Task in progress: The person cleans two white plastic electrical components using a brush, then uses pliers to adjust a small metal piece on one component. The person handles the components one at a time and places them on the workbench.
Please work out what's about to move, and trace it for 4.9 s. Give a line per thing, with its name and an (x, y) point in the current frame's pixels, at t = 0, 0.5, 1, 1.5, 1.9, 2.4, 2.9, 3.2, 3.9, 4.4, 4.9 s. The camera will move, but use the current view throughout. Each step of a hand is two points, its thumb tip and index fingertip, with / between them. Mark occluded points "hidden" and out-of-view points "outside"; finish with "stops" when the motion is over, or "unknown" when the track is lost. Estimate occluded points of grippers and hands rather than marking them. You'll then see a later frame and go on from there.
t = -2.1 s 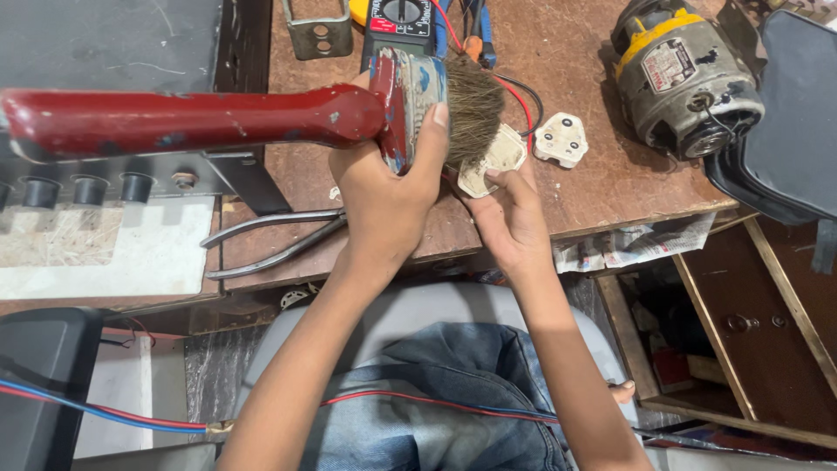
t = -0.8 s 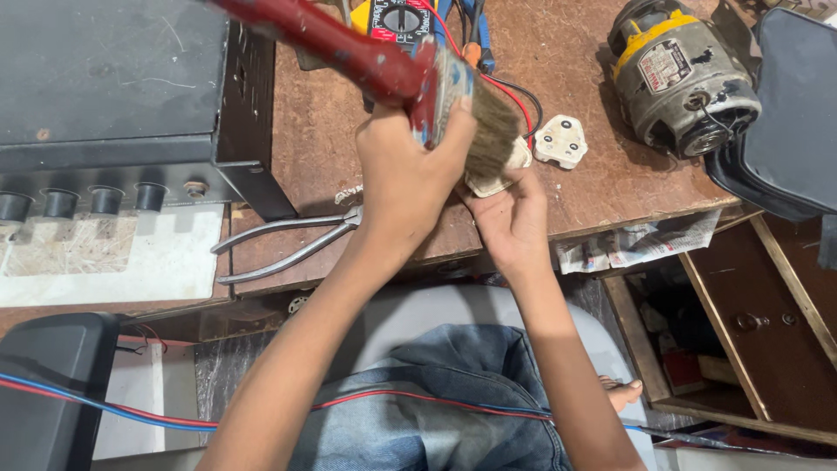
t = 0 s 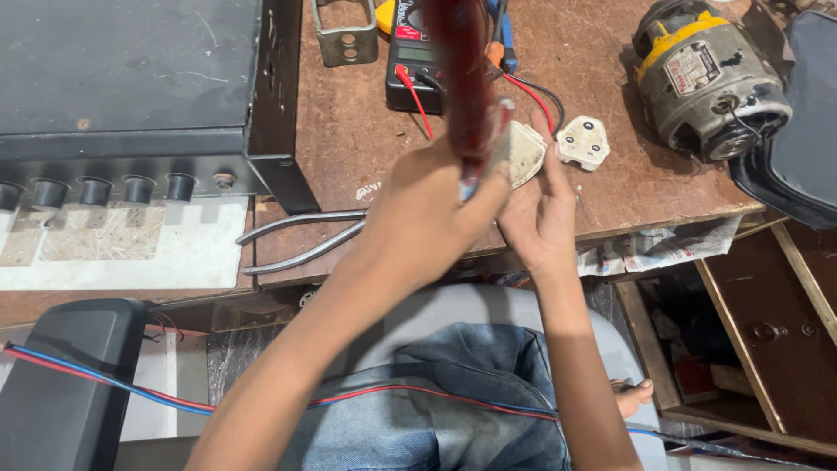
red-handled paintbrush: (476, 111) (447, 123) (410, 87) (362, 71) (335, 62) (310, 53) stops
white plastic plug cover: (519, 154) (517, 157) (515, 160) (510, 189) (468, 191) (468, 180) (486, 158) (470, 150) (354, 81) (356, 86) (353, 102)
left hand: (500, 172)/(496, 118) (523, 155)/(516, 139) (451, 94)/(407, 80) unknown
right hand: (555, 152)/(534, 121) (557, 154)/(528, 127) (561, 149)/(538, 120) (551, 155)/(495, 153) (484, 179)/(454, 157) (483, 175)/(463, 152) (518, 160)/(493, 141) (511, 164)/(485, 154) (523, 167)/(495, 160) (562, 174)/(542, 179) (622, 168)/(622, 154)

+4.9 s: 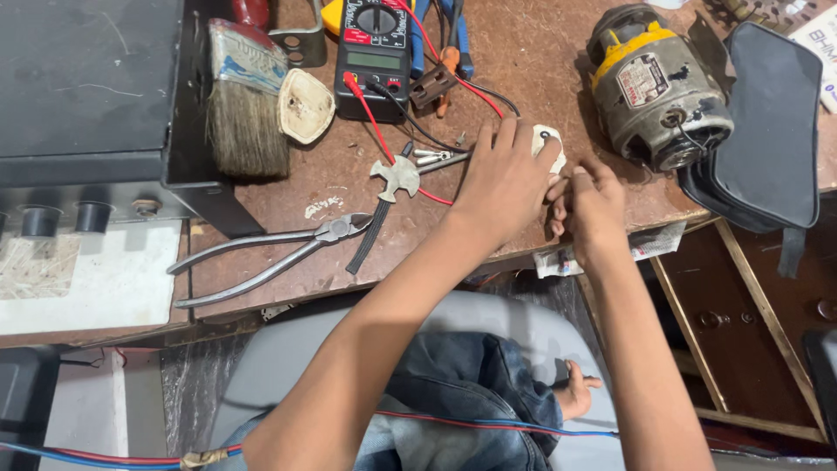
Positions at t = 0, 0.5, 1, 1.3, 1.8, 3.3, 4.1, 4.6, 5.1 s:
white three-hole plug base: (545, 148) (540, 151) (489, 167) (473, 192) (471, 197) (470, 194) stops
left hand: (544, 180)/(546, 143) (554, 176)/(547, 156) (503, 195)/(489, 138) (484, 220)/(474, 157) (480, 190)/(464, 151) (439, 162)/(444, 153) (462, 164)/(472, 140) (509, 186)/(513, 172) (423, 192)/(424, 178)
right hand: (580, 169)/(580, 154) (568, 169)/(554, 162) (553, 172)/(560, 154) (517, 171)/(555, 126) (495, 174)/(506, 160) (496, 170)/(508, 164) (524, 167)/(527, 159) (522, 178)/(524, 171) (499, 202)/(507, 159)

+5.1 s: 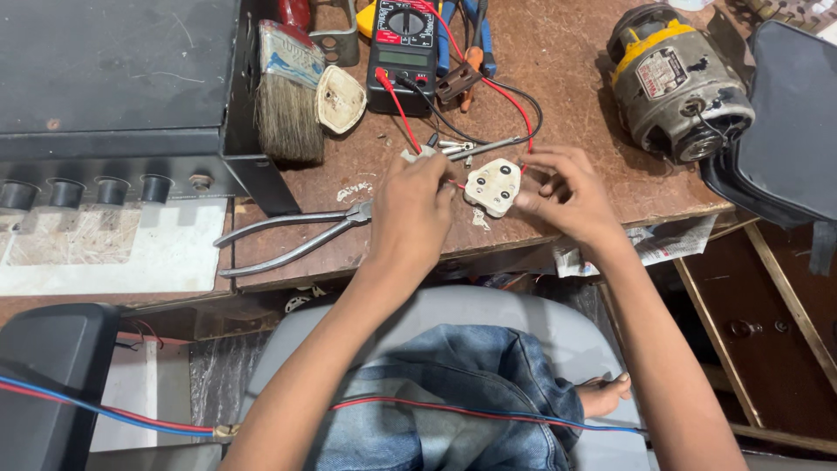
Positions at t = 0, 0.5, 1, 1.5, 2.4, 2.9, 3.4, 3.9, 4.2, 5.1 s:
white three-hole plug base: (493, 187) (492, 187) (499, 184) (501, 183) (501, 182) (501, 181) (500, 179) (510, 179) (552, 164) (539, 165)
metal plug pins: (456, 147) (456, 147) (455, 148) hidden hidden hidden (467, 164) hidden hidden hidden
left hand: (445, 189)/(446, 175) (440, 199)/(455, 175) (436, 204)/(458, 150) (449, 152)/(463, 133) (455, 151)/(471, 129) (464, 154)/(470, 141) (450, 146)/(463, 136) (462, 176)/(482, 149) (472, 180)/(484, 161) (472, 197)/(479, 177)
right hand: (520, 202)/(528, 160) (492, 231)/(514, 163) (495, 223)/(518, 163) (495, 222)/(521, 160) (499, 222)/(523, 161) (497, 221)/(520, 160) (496, 221)/(519, 159) (503, 219)/(529, 161) (533, 195)/(574, 149) (520, 195)/(561, 149)

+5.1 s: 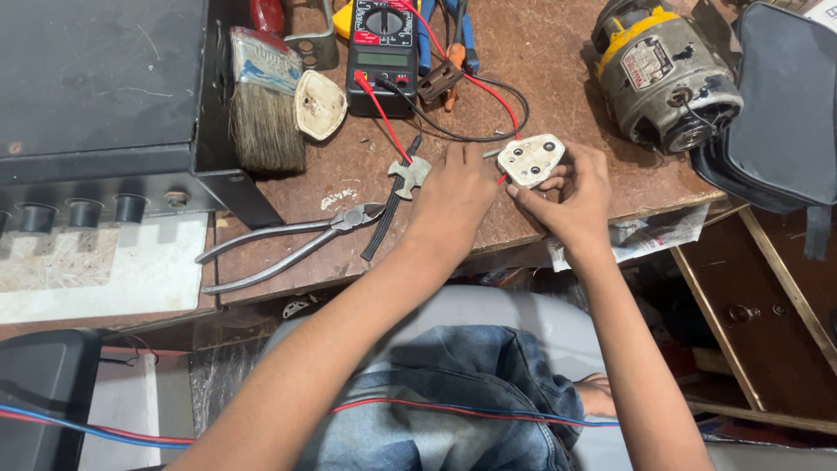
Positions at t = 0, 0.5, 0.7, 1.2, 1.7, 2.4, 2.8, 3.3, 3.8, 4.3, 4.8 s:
white three-hole plug base: (530, 160) (528, 162) (528, 161) (531, 161) (532, 161) (528, 168) (525, 174) (526, 174) (519, 173) (506, 174) (504, 168)
metal plug pins: hidden hidden hidden hidden (433, 125) (377, 48) hidden hidden hidden (388, 62) (388, 62)
small metal terminal piece: hidden hidden hidden (465, 189) (465, 189) (465, 189) (465, 189) (465, 189) (465, 189) (491, 184) (516, 179)
left hand: (464, 195)/(470, 174) (461, 196)/(464, 173) (460, 195)/(462, 177) (452, 116)/(445, 106) (424, 137)/(427, 136) (361, 59)/(368, 44) (379, 71)/(392, 49) (376, 72)/(382, 55) (378, 56)/(387, 38) (454, 202)/(472, 179) (450, 192)/(469, 154)
right hand: (512, 190)/(552, 142) (511, 191)/(549, 143) (511, 192)/(549, 143) (513, 189)/(553, 143) (515, 191)/(554, 144) (513, 199)/(549, 153) (514, 205)/(549, 155) (512, 204)/(552, 157) (511, 206)/(538, 155) (502, 215)/(526, 152) (500, 210)/(529, 144)

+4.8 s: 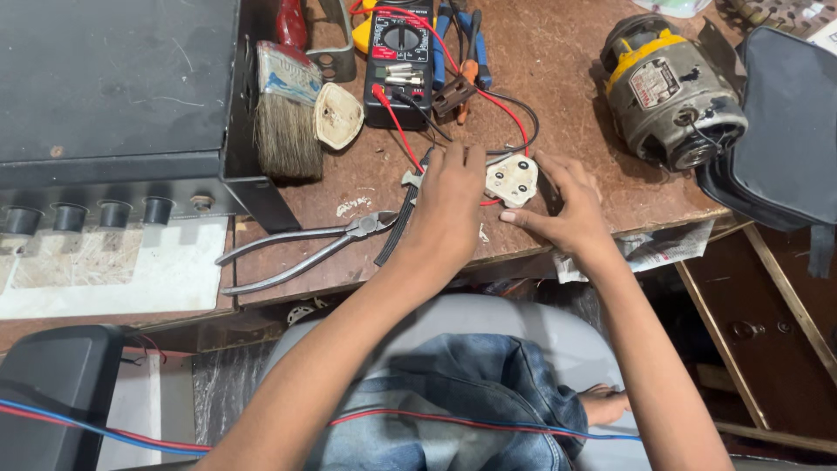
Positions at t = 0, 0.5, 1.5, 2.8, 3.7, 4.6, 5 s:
white three-hole plug base: (511, 179) (511, 178) (509, 176) (499, 149) (500, 151) (505, 178) (507, 181)
small metal terminal piece: (524, 191) (547, 187) (589, 163) hidden (520, 158) (566, 154) (565, 156)
left hand: (458, 202)/(478, 165) (521, 195)/(534, 174) (522, 205)/(510, 183) (482, 175)/(484, 157) (470, 160)/(483, 151) (501, 210)/(514, 181) (484, 157)/(482, 150)
right hand: (507, 220)/(536, 157) (562, 185)/(563, 168) (590, 169)/(593, 163) (492, 192)/(492, 168) (525, 169)/(526, 165) (566, 164)/(566, 142) (566, 171)/(567, 145)

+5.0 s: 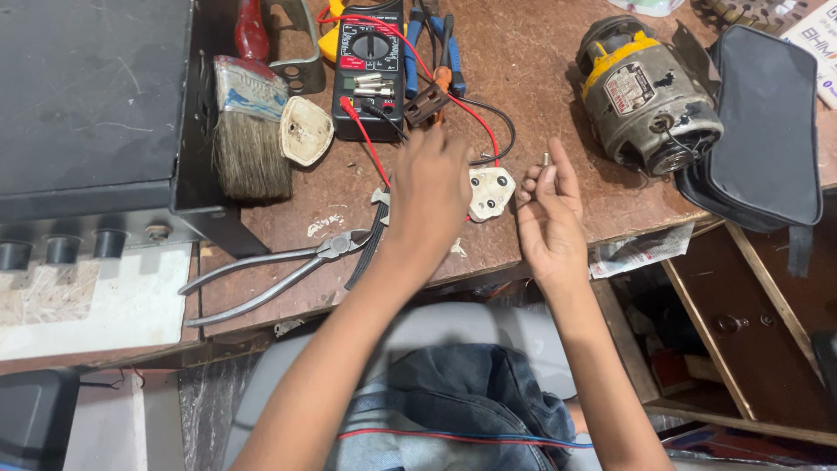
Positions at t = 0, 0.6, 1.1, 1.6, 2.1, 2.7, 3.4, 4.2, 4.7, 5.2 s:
orange-handled screwdriver: (442, 79) (442, 80) (451, 79) (518, 204) (503, 207) (510, 209) (519, 216) (514, 241) (516, 241) (498, 228)
left hand: (465, 162)/(463, 154) (446, 124)/(449, 133) (464, 102)/(447, 133) (508, 286)/(498, 283) (458, 296)/(463, 264) (496, 245)/(488, 214) (495, 283)/(518, 197) (498, 285)/(514, 227) (508, 270)/(509, 213) (497, 256)/(495, 200)
right hand: (548, 173)/(548, 147) (544, 174)/(535, 152) (553, 168)/(544, 153) (540, 167)/(540, 154) (542, 166)/(555, 140) (543, 162)/(559, 141) (533, 173)/(550, 165) (539, 172)/(552, 168) (528, 187)/(551, 168) (563, 157)/(559, 150)

